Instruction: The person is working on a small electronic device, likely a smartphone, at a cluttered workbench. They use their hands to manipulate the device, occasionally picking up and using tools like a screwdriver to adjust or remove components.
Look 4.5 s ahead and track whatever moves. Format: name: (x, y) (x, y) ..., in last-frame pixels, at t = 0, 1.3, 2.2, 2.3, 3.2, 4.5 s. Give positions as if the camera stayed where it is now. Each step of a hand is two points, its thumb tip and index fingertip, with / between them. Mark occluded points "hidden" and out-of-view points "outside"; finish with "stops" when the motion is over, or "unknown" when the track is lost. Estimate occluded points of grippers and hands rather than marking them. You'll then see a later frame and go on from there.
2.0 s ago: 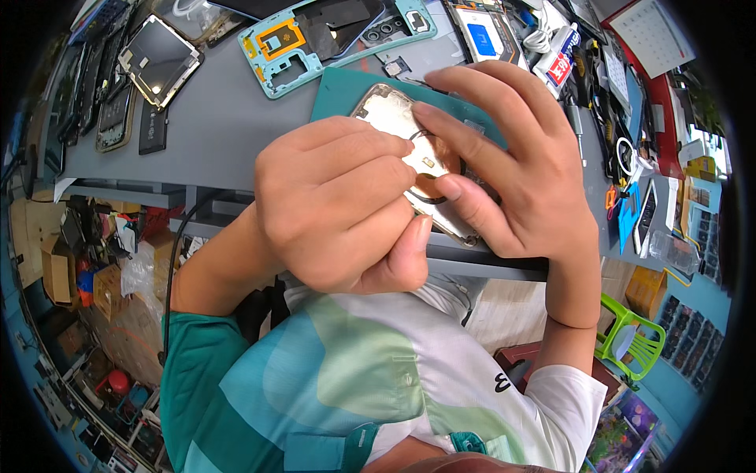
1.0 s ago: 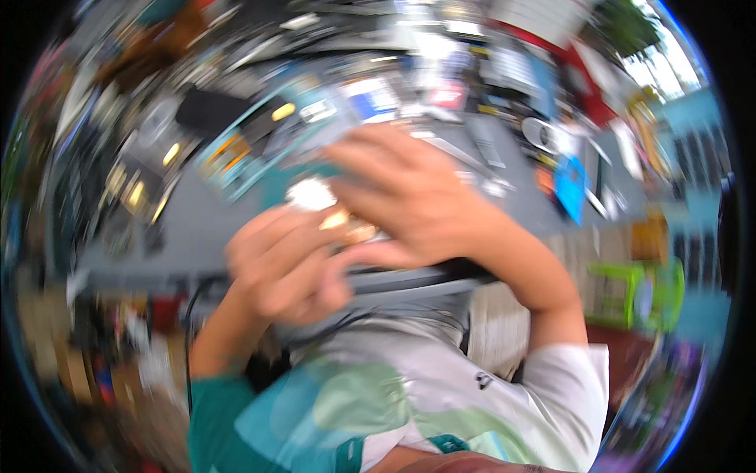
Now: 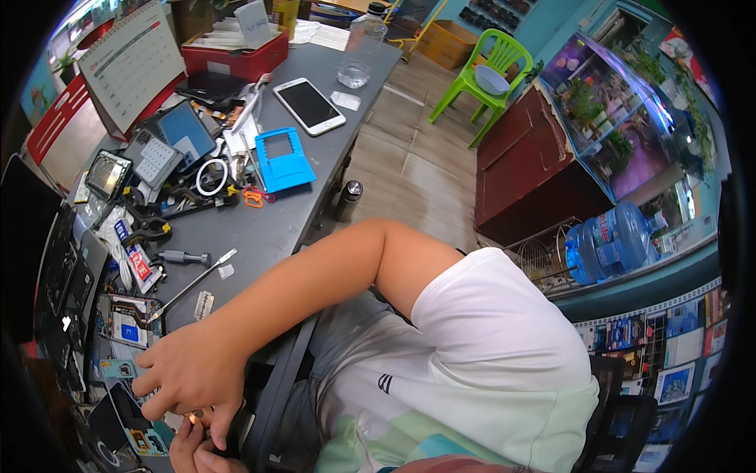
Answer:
silver phone housing with copper charging coil: (197, 419) (203, 406) (204, 400) (203, 399) stops
left hand: (199, 451)/(200, 429) (225, 422)/(222, 427) (213, 418)/(216, 419) (212, 417)/(215, 418) (214, 414)/(214, 418) (214, 422)/(217, 420)
right hand: (237, 445)/(191, 394) (245, 422)/(188, 394) (235, 416)/(178, 396) (235, 416)/(177, 394) (239, 414)/(179, 387) (241, 418)/(182, 390)

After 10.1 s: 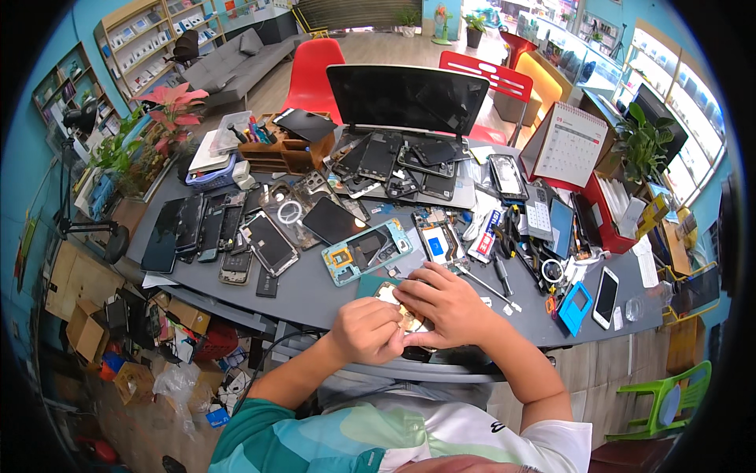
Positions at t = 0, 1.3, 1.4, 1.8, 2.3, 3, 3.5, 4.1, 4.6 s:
left hand: (396, 327)/(398, 324) (394, 335)/(403, 324) (394, 335)/(403, 324) (400, 328)/(409, 312) (393, 316)/(403, 298) (394, 319)/(408, 299) (395, 319)/(403, 301) stops
right hand: (400, 342)/(401, 294) (409, 347)/(414, 297) (416, 348)/(421, 297) (423, 335)/(431, 288) (412, 370)/(421, 304) (416, 369)/(421, 305) stops

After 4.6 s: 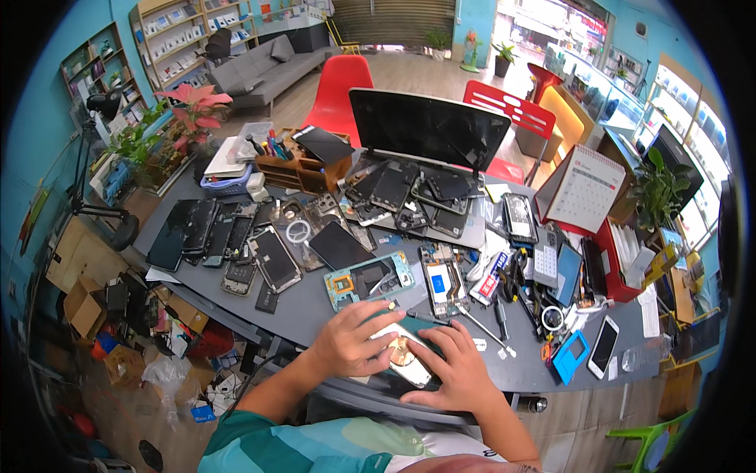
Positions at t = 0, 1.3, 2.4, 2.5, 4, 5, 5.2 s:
left hand: (383, 345)/(395, 334) (384, 348)/(390, 334) (380, 347)/(392, 335) (380, 347)/(393, 335) (386, 333)/(383, 327) stops

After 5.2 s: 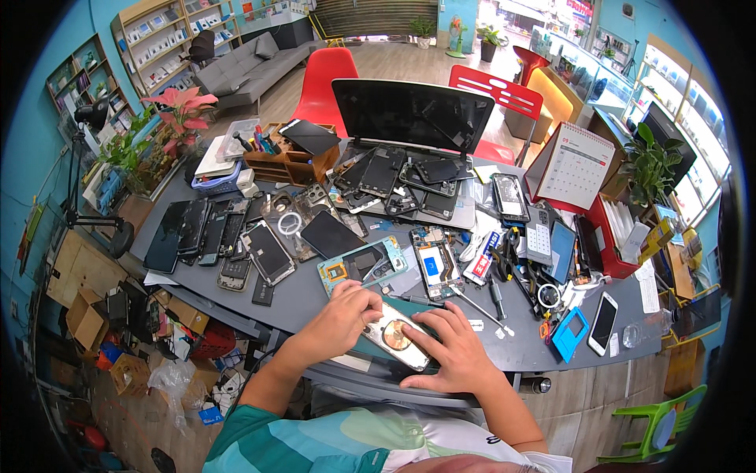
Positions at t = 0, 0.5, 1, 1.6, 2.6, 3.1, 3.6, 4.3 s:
left hand: (377, 316)/(376, 310) (366, 312)/(364, 306) (407, 341)/(410, 331) (417, 347)/(433, 322) (382, 336)/(384, 326) (389, 335)/(394, 312) (378, 334)/(386, 320) (380, 332)/(383, 320)

